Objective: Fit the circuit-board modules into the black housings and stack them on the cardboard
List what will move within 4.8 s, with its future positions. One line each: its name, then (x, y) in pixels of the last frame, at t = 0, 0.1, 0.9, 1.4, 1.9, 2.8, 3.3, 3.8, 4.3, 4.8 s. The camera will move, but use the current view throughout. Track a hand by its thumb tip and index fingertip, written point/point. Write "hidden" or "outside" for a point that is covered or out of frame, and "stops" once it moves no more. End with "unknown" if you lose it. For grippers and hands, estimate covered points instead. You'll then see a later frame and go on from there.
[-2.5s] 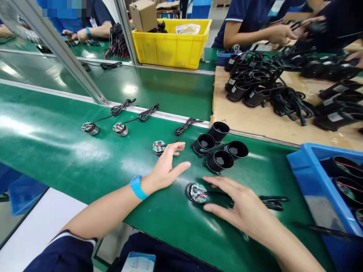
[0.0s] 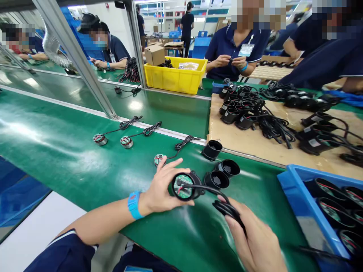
round circuit-board module with cable: (183, 187) (192, 188) (187, 201) (192, 195) (238, 124) (244, 121) stops
black round housing: (185, 187) (192, 190) (187, 202) (191, 197) (236, 126) (242, 124) stops
round circuit-board module with cable: (159, 159) (159, 159) (159, 159) (159, 159) (160, 160) (160, 160) (154, 190) (209, 218) (208, 216) (219, 218)
black round housing: (217, 181) (217, 181) (217, 181) (217, 181) (217, 181) (217, 181) (217, 181) (217, 181) (250, 197) (186, 190)
left hand: (195, 206)/(191, 173) (195, 210)/(191, 178) (190, 225)/(187, 188) (196, 221)/(192, 182) (237, 134)/(239, 122) (158, 171)/(162, 152) (159, 205)/(159, 182) (216, 241)/(212, 206) (245, 218)/(253, 184) (183, 207)/(194, 182)
right hand: (221, 207)/(214, 193) (218, 207)/(212, 194) (221, 214)/(214, 197) (240, 206)/(232, 189) (305, 137)/(292, 130) (174, 158)/(172, 158) (171, 199)/(170, 194) (235, 240)/(231, 226) (209, 228)/(214, 209) (220, 229)/(221, 206)

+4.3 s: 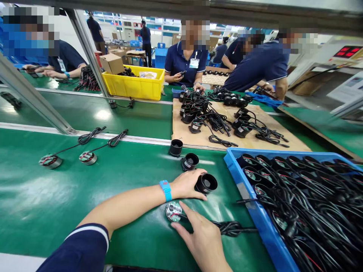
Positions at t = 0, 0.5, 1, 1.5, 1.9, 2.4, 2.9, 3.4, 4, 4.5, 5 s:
round circuit-board module with cable: (174, 212) (179, 209) (158, 194) (154, 189) (143, 180) (155, 183) (159, 184) (161, 187) (178, 123) (185, 121) (185, 121)
black round housing: (206, 184) (155, 193) (155, 197) (154, 189) (144, 180) (154, 185) (158, 186) (160, 189) (178, 126) (184, 124) (184, 124)
round circuit-board module with cable: (112, 104) (112, 104) (112, 104) (112, 104) (112, 104) (112, 104) (112, 104) (112, 104) (112, 104) (112, 104) (156, 110)
left hand: (205, 202)/(207, 173) (154, 211)/(162, 184) (155, 217)/(163, 186) (155, 200)/(156, 176) (145, 189)/(146, 170) (157, 200)/(160, 180) (163, 205)/(162, 179) (163, 204)/(162, 178) (177, 133)/(178, 124) (165, 113)/(161, 106) (159, 111)/(156, 109)
right hand: (177, 222)/(181, 204) (182, 219)/(182, 198) (161, 201)/(163, 185) (160, 216)/(166, 180) (195, 205)/(189, 201) (196, 206)/(191, 202) (194, 201)/(193, 198) (198, 197)/(198, 196) (213, 143)/(217, 144) (209, 139)/(225, 132) unknown

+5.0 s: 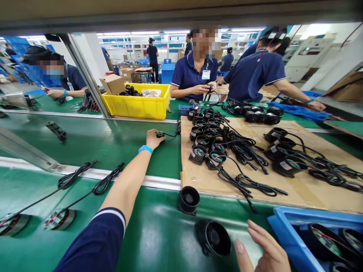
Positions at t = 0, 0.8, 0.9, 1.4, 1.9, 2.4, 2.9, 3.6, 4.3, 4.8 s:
round circuit-board module with cable: (160, 134) outside outside outside outside outside outside outside outside outside

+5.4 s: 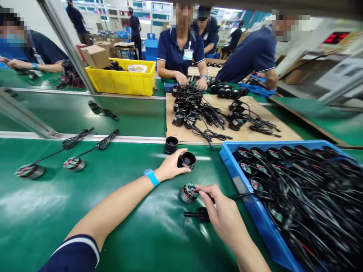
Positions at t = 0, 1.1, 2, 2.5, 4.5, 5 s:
round circuit-board module with cable: (189, 193) (173, 185) (154, 167) (158, 181) (188, 134) (198, 149)
black round housing: (187, 160) (171, 187) (152, 170) (157, 183) (186, 135) (197, 150)
round circuit-board module with cable: (92, 105) (92, 105) (92, 105) (92, 105) (130, 106) (109, 145)
left hand: (190, 174)/(187, 150) (182, 201)/(176, 181) (162, 182)/(153, 160) (163, 197)/(161, 172) (137, 114)/(132, 108) (125, 160)/(118, 153)
right hand: (203, 192)/(200, 193) (179, 194)/(176, 192) (193, 191)/(191, 179) (195, 190)/(199, 175) (182, 134)/(189, 127) (194, 148)/(204, 144)

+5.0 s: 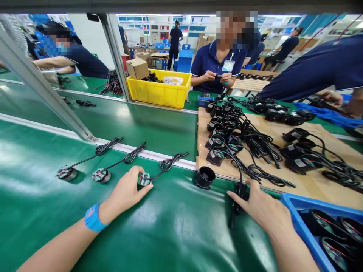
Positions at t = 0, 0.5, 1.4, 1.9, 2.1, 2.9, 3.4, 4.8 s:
round circuit-board module with cable: (144, 179) (124, 215) outside outside outside hidden outside outside
black round housing: (204, 178) (204, 178) (204, 178) (208, 186) (210, 208) (192, 219) (189, 224) (180, 225)
left hand: (151, 182)/(145, 173) (148, 205)/(150, 183) outside/(188, 224) (212, 202)/(194, 159) (206, 229)/(199, 177) (195, 251)/(193, 197) (189, 248)/(197, 211) (187, 253)/(185, 209)

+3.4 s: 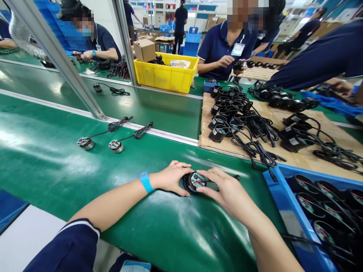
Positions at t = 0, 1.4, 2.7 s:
round circuit-board module with cable: (197, 181) (184, 179) (192, 188)
black round housing: (190, 183) (183, 181) (191, 190)
left hand: (189, 199)/(197, 175) (188, 198)/(188, 171) (196, 208)/(195, 177)
right hand: (200, 186)/(197, 173) (219, 194)/(216, 196) (223, 198)/(220, 194)

